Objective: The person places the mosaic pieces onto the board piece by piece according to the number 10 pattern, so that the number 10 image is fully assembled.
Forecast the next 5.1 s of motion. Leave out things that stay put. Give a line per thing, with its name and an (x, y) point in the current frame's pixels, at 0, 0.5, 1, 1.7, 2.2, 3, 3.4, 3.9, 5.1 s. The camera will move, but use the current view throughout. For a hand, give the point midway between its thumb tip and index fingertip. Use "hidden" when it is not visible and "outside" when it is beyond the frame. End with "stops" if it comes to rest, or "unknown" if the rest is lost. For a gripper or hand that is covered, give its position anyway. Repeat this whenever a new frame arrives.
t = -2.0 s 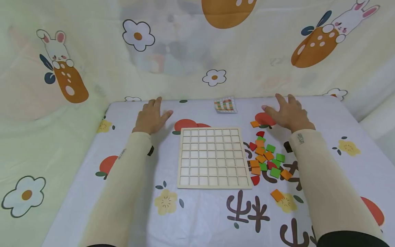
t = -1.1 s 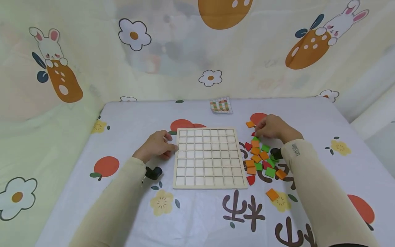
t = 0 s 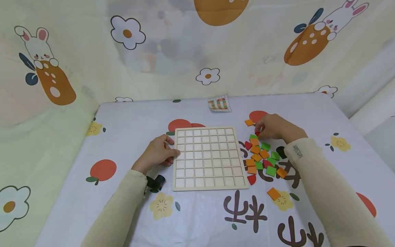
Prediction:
red quarter-circle tile: (257, 134) (260, 133) (236, 133) (223, 137) stops
orange square tile: (249, 122) (249, 122) (249, 122) (249, 122) (249, 122) (249, 122) hidden hidden (232, 128)
right hand: (261, 136) (264, 134) (242, 131) (229, 134) (228, 135) (228, 135) (246, 122) (253, 125) (238, 124)

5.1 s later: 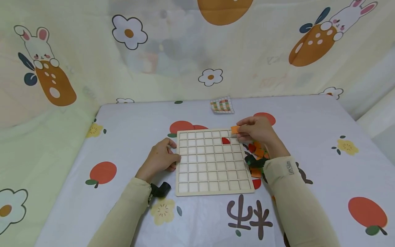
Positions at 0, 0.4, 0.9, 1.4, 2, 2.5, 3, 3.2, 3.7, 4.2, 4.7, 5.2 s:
orange square tile: (235, 130) (227, 134) (220, 139) (218, 139) stops
red quarter-circle tile: (251, 148) (251, 148) (251, 148) (251, 148) (251, 148) (251, 148) (251, 148) (250, 147) (248, 148) (246, 143) (241, 143) (221, 138)
right hand: (242, 126) (234, 131) (227, 135) (225, 136) (225, 137) (248, 129) (257, 143) (255, 147) (254, 147) (251, 139) (246, 139) (228, 134)

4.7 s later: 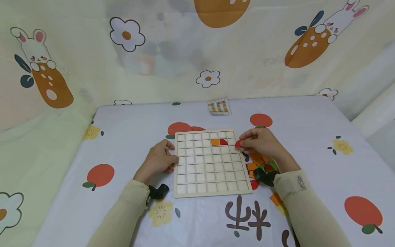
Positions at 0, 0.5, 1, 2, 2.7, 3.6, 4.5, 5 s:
red quarter-circle tile: (238, 144) (219, 138) (208, 140) (207, 143) stops
green square tile: hidden hidden hidden (254, 141) (254, 141) hidden (251, 142) (240, 143)
right hand: (244, 140) (226, 135) (215, 136) (214, 138) (257, 136) (257, 143) (256, 138) (247, 139)

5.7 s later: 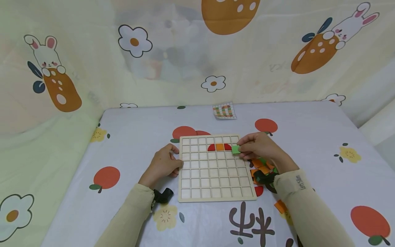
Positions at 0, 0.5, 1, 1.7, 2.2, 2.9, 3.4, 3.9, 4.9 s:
green square tile: (236, 149) (232, 152) (230, 153) stops
green square tile: (272, 156) (272, 156) (272, 156) (272, 156) (272, 156) (271, 155) (259, 151) (242, 150) (224, 154)
right hand: (243, 146) (238, 148) (237, 149) (243, 148) (273, 151) (275, 155) (264, 148) (248, 147) (231, 150)

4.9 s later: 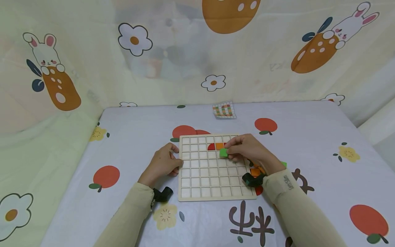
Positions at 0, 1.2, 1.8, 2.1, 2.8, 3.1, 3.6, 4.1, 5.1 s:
green square tile: (223, 153) (214, 153) stops
orange square tile: (255, 172) (255, 172) (255, 172) (255, 172) (255, 172) (255, 172) (255, 172) (255, 172) (243, 162)
right hand: (231, 149) (222, 149) (221, 150) (220, 150) (250, 147) (264, 152) (260, 161) (260, 171) (250, 158)

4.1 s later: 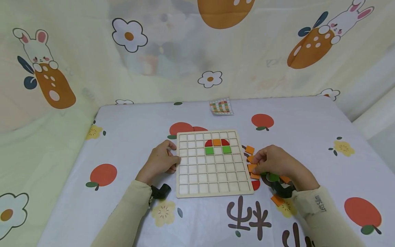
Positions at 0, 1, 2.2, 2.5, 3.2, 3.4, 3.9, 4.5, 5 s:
orange square tile: (252, 167) (240, 159) (229, 157) stops
orange square tile: (249, 150) (249, 150) (249, 150) (249, 150) (249, 150) (249, 150) (249, 150) (241, 149) (230, 154)
right hand: (257, 167) (247, 154) (237, 152) (236, 153) (244, 146) (250, 145) (253, 150) (246, 147) (236, 151)

